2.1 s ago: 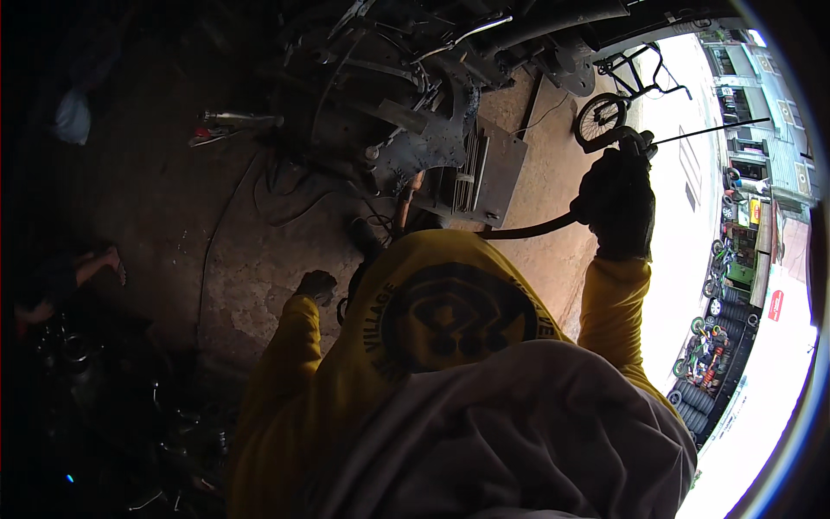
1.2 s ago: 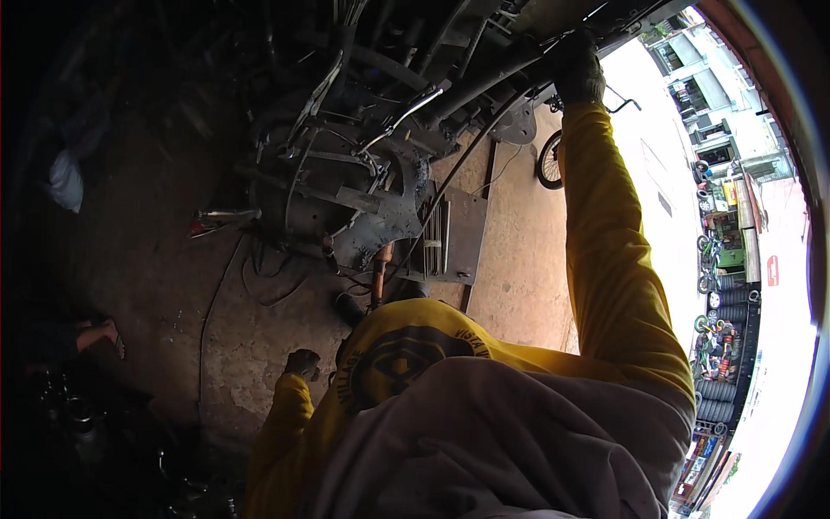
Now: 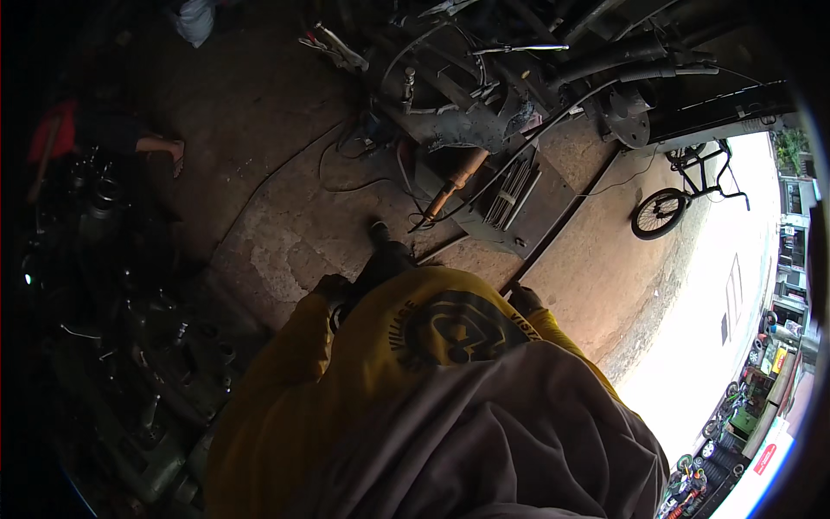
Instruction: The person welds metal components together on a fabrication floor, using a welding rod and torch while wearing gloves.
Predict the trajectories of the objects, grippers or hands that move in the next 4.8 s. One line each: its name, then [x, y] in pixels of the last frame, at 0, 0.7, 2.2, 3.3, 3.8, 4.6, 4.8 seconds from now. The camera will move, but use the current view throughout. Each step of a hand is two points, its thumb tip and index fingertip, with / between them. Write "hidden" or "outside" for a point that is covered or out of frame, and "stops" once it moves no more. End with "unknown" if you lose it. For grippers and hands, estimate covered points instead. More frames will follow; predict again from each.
left hand: [352, 294]/[348, 292] [278, 235]/[282, 228] [366, 34]/[372, 30] [312, 56]/[321, 47] [244, 145]/[244, 134] [258, 162]/[262, 155] [258, 159]/[260, 154]
right hand: [516, 282]/[514, 291] [438, 253]/[434, 256] [402, 258]/[397, 262] [405, 247]/[402, 253] [478, 216]/[482, 226] [483, 236]/[487, 244] [468, 239]/[480, 256]

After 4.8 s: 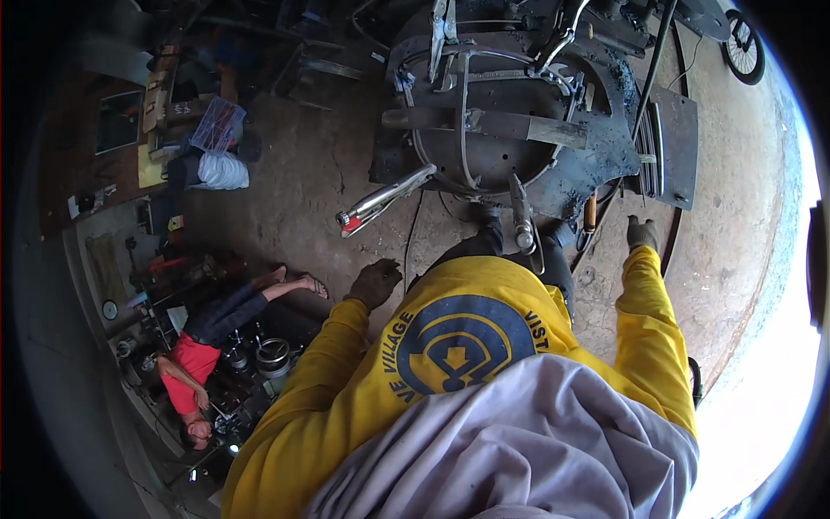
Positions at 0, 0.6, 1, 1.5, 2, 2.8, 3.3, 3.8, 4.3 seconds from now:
thin steel rod: hidden hidden hidden hidden hidden [630, 254] [658, 163] [629, 115] [608, 90]
left hand: [398, 277]/[395, 266] [411, 229]/[408, 226] [401, 255]/[403, 246] [407, 289]/[409, 281] [409, 290]/[409, 282] [445, 253]/[446, 243] [538, 241]/[540, 229] [560, 244]/[563, 231] [662, 193]/[667, 172]
right hand: [630, 215]/[647, 223] [604, 268]/[601, 276] [617, 232]/[618, 238] [632, 194]/[642, 202] [628, 202]/[632, 203] [625, 295]/[617, 293] [667, 229]/[652, 224] [663, 187]/[658, 186] [661, 144]/[654, 136]

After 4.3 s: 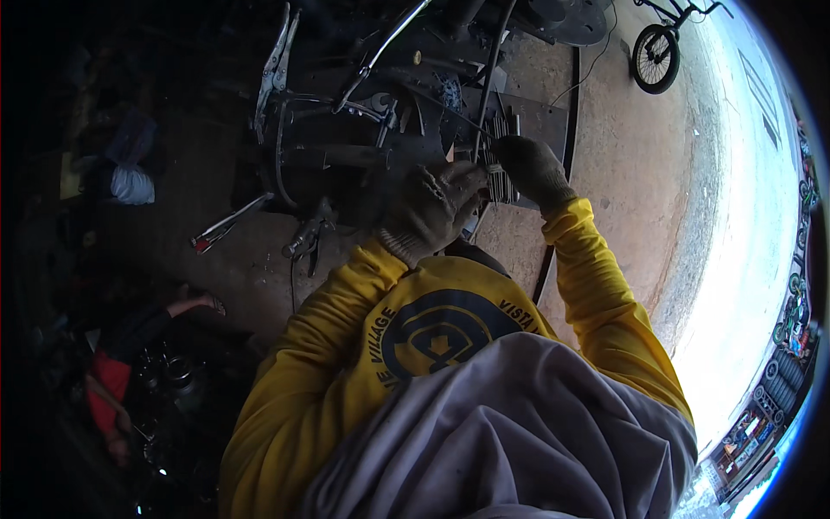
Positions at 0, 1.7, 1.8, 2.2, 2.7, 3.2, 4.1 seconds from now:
thin steel rod: [444, 108] [485, 129] [488, 129] [492, 132] [494, 129] hidden hidden
short silver metal pipe: [516, 127] [521, 149] [529, 156] [558, 117] [547, 99] outside outside
left hand: [475, 199]/[481, 179] [469, 132]/[477, 113] [472, 133]/[480, 112] [473, 129]/[480, 113] [475, 124]/[480, 111] stops
right hand: [496, 152]/[492, 146] [507, 172]/[521, 178] [524, 178]/[527, 183] [532, 141]/[519, 140] [526, 134]/[519, 130] outside outside

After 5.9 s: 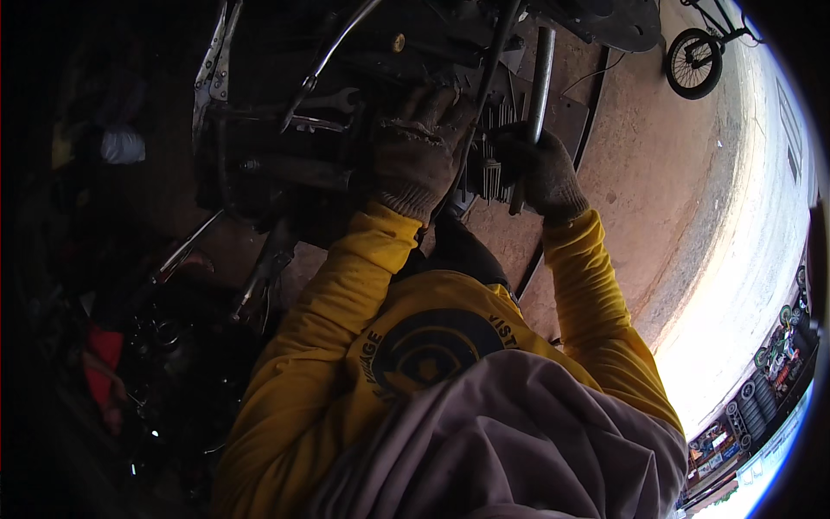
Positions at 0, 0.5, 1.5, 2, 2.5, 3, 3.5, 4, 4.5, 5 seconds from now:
short silver metal pipe: [536, 117] [543, 114] [553, 111] [557, 118] [564, 113] [561, 114] stops
left hand: [462, 134]/[471, 105] [464, 135]/[468, 108] [465, 133]/[465, 102] [473, 122]/[469, 97] [464, 123]/[458, 96] [468, 125]/[466, 102] [472, 121]/[470, 99] [465, 115]/[462, 96] [457, 109]/[446, 84] [481, 119]/[476, 84]
right hand: [508, 137]/[494, 138] [501, 144]/[494, 136] [513, 135]/[502, 134] [531, 131]/[520, 130] [533, 131]/[525, 128] [539, 129]/[526, 127] [532, 128]/[516, 126] [531, 130]/[519, 127] [537, 126]/[520, 128] [532, 123]/[521, 124]

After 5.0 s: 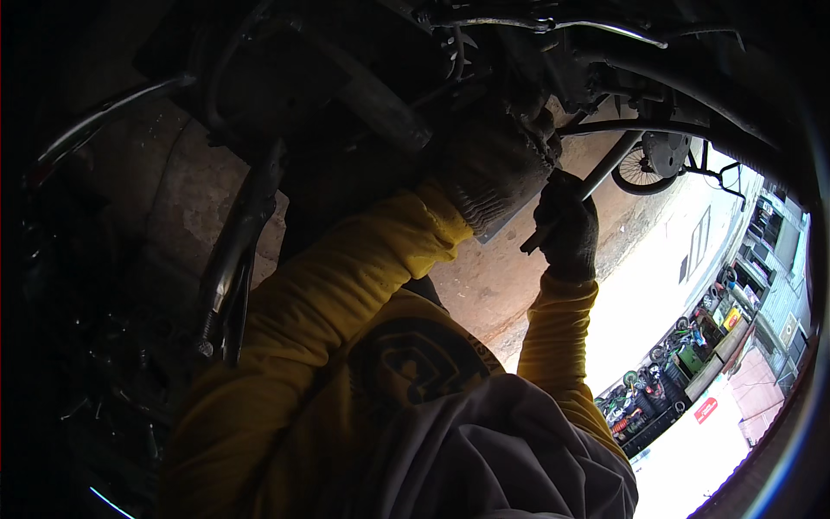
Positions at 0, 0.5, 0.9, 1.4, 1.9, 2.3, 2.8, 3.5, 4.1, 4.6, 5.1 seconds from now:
thin steel rod: hidden [541, 159] [536, 142] [513, 124] [490, 106] [471, 94] [483, 102] [473, 104] stops
short silver metal pipe: [589, 186] [581, 254] [588, 237] [581, 235] [523, 242] [473, 233] [501, 288] [448, 259] [444, 256] [432, 240] [427, 228]
left hand: [546, 155]/[562, 124] [520, 144]/[540, 125] [520, 135]/[549, 122] [527, 94]/[554, 73] [498, 70]/[508, 90] [465, 78]/[488, 91] [472, 76]/[494, 91] [483, 80]/[505, 89] [472, 78]/[500, 91] [494, 87]/[514, 91] [486, 80]/[500, 81]
right hand: [567, 178]/[548, 169] [548, 263]/[553, 248] [540, 230]/[547, 213] [511, 218]/[505, 206] [448, 220]/[446, 190] [409, 206]/[421, 188] [448, 242]/[428, 225] [393, 220]/[388, 201] [390, 217]/[386, 198] [378, 208]/[386, 192] [376, 201]/[395, 178]

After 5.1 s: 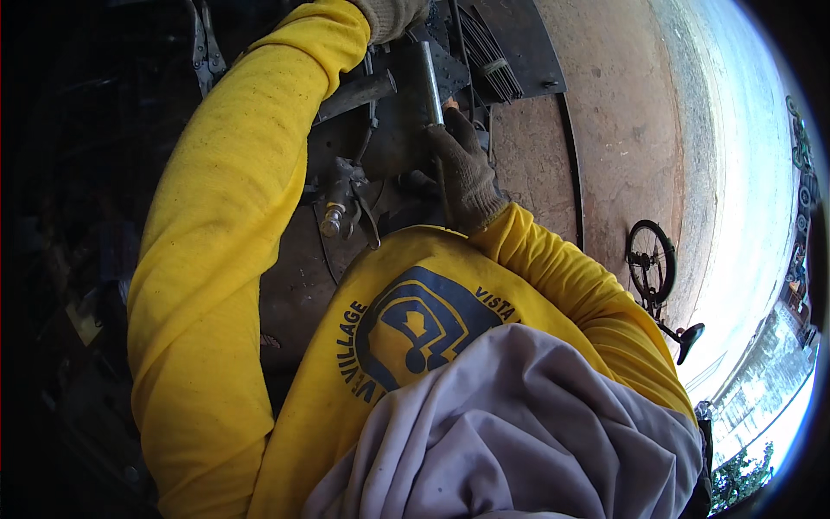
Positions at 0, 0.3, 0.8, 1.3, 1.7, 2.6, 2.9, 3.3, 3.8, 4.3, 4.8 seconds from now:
thin steel rod: [414, 35] [414, 36] [415, 32] [422, 63] [466, 56] [172, 227] [221, 168] [227, 145] [226, 120] [243, 124] [261, 114]
short silver metal pipe: [433, 97] [433, 101] [483, 96] [549, 40] [517, 35] [506, 63] stops
left hand: [389, 21]/[398, 12] [390, 24]/[401, 11] [389, 30]/[411, 17] [407, 53]/[419, 45] [438, 40]/[455, 35] [190, 227]/[181, 219] [256, 192]/[237, 190] [262, 160]/[241, 165] [254, 133]/[232, 135] [287, 151]/[256, 145] [290, 164]/[279, 162]
right hand: [431, 130]/[438, 114] [425, 132]/[431, 122] [480, 141]/[473, 132] [532, 75]/[531, 63] [515, 77]/[512, 62] [533, 154]/[543, 137] [515, 196]/[526, 179] [512, 195]/[521, 181] [527, 190]/[535, 177] [529, 178]/[535, 165] [528, 173]/[534, 160]

